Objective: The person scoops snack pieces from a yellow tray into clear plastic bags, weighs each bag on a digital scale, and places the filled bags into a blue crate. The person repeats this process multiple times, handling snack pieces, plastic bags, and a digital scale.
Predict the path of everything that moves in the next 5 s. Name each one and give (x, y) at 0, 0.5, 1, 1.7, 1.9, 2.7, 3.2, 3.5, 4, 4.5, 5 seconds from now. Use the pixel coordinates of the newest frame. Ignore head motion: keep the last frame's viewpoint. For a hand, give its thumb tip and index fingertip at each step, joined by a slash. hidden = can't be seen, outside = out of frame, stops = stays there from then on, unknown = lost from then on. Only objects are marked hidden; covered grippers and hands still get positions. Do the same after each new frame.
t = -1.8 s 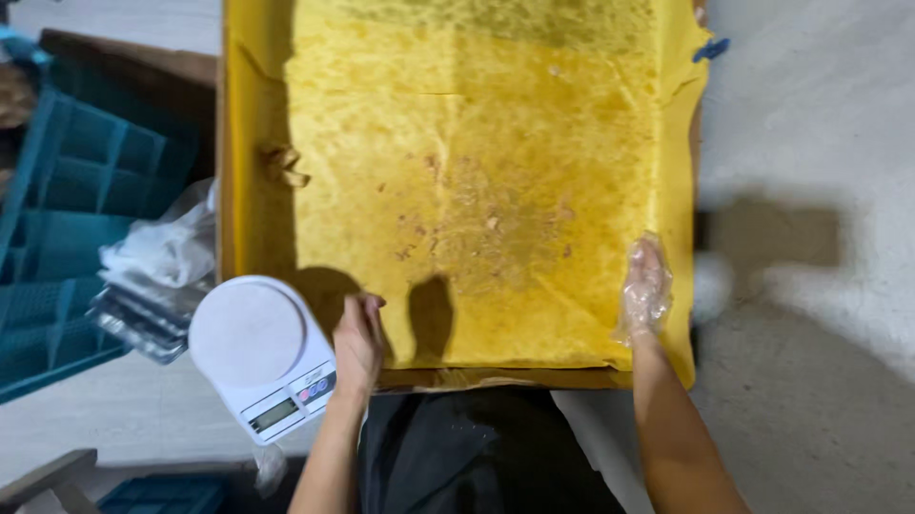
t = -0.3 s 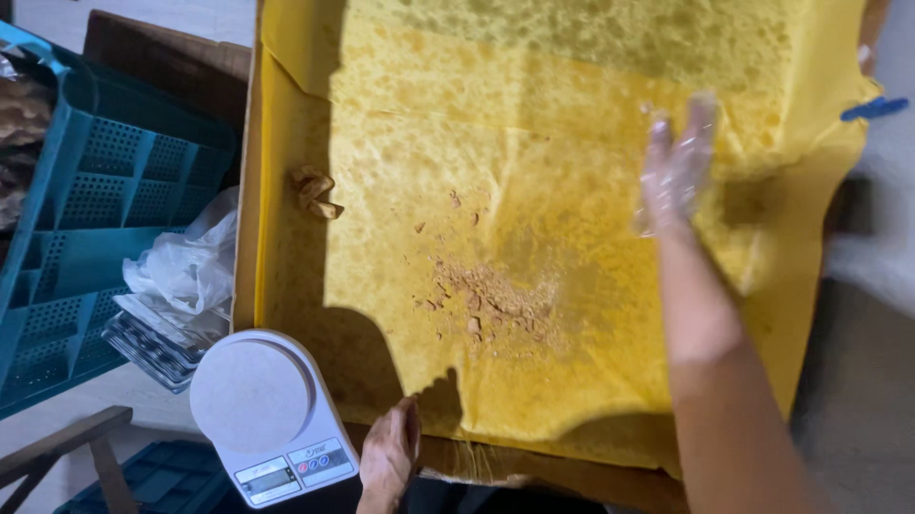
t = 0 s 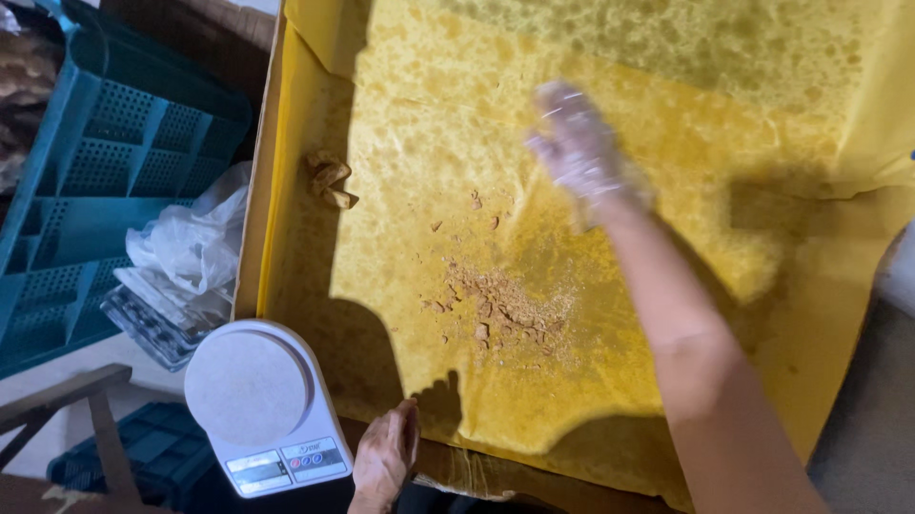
white plastic bag: (186, 253) (186, 253) (186, 253) (171, 271) (231, 363) (549, 296) (575, 299) (561, 291) (552, 294) (542, 297) (558, 312)
pile of snack crumbs: (500, 307) (485, 325) (483, 380) outside outside outside (468, 391) (442, 373) (455, 404) (470, 384) (441, 382)
left hand: (414, 415)/(408, 405) (416, 416)/(409, 404) (187, 277)/(115, 236) (98, 230)/(84, 222) (215, 282)/(194, 250) (426, 315)/(462, 268) (425, 316)/(461, 258) (423, 316)/(456, 257) (420, 311)/(461, 244) (421, 310)/(448, 235) (427, 320)/(456, 239)
right hand: (525, 136)/(527, 96) (439, 261)/(428, 248) (433, 309)/(417, 283) (529, 337)/(509, 259) (298, 448)/(305, 241) (640, 375)/(681, 349) (444, 408)/(443, 347) (432, 375)/(415, 355) (475, 320)/(469, 295) (538, 411)/(568, 381) (466, 349)/(472, 323)

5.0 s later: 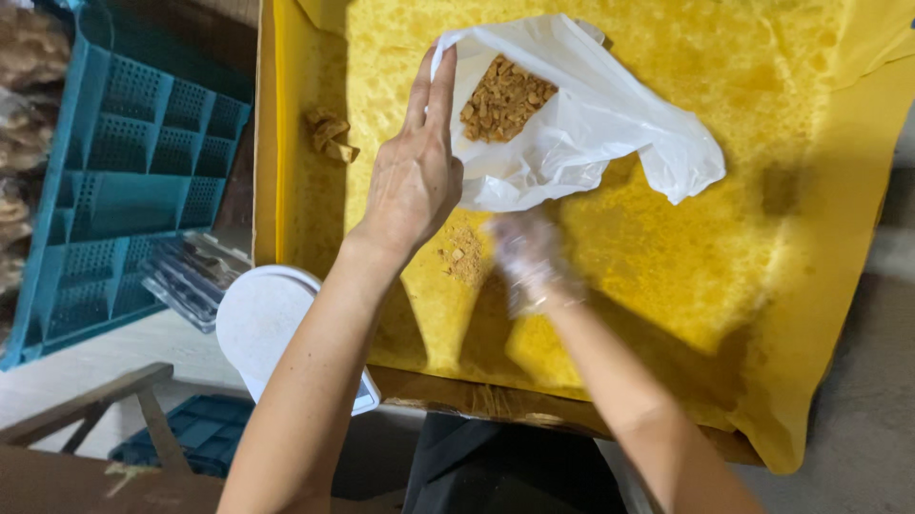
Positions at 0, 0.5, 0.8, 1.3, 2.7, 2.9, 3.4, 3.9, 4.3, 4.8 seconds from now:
white plastic bag: (558, 114) (553, 115) (551, 106) (543, 108) (576, 38) (581, 41) (582, 28) (558, 43) outside outside
pile of snack crumbs: (465, 253) (475, 259) (481, 263) (474, 268) hidden hidden hidden hidden hidden hidden
small clump of curled snack pieces: (330, 136) (330, 136) (330, 136) (330, 136) (330, 136) (330, 136) (330, 136) (330, 136) (330, 136) (362, 95)
left hand: (430, 160)/(435, 43) (426, 156)/(435, 48) (427, 166)/(435, 54) (426, 161)/(431, 50) (457, 93)/outside (465, 95)/outside (477, 94)/outside (481, 151)/(423, 14) (584, 10)/outside outside
right hand: (485, 221)/(486, 196) (470, 269)/(452, 262) (500, 255)/(492, 232) (479, 269)/(462, 263) (548, 129)/(538, 103) (531, 224)/(524, 206) (554, 179)/(541, 159) (649, 96)/(675, 43) outside (444, 108)/(444, 46)

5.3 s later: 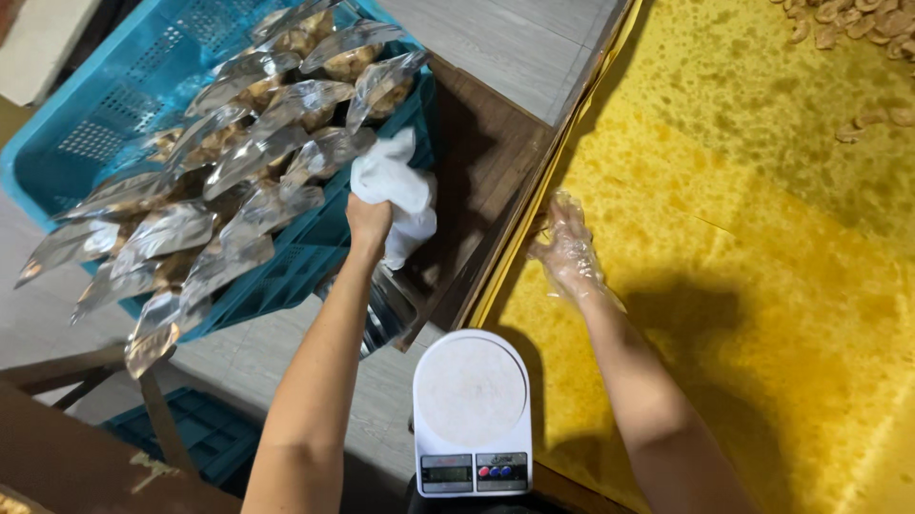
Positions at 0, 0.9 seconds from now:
left hand: (384, 181)/(376, 176) (474, 216)/(484, 205)
right hand: (528, 251)/(556, 196) (571, 209)/(553, 202)

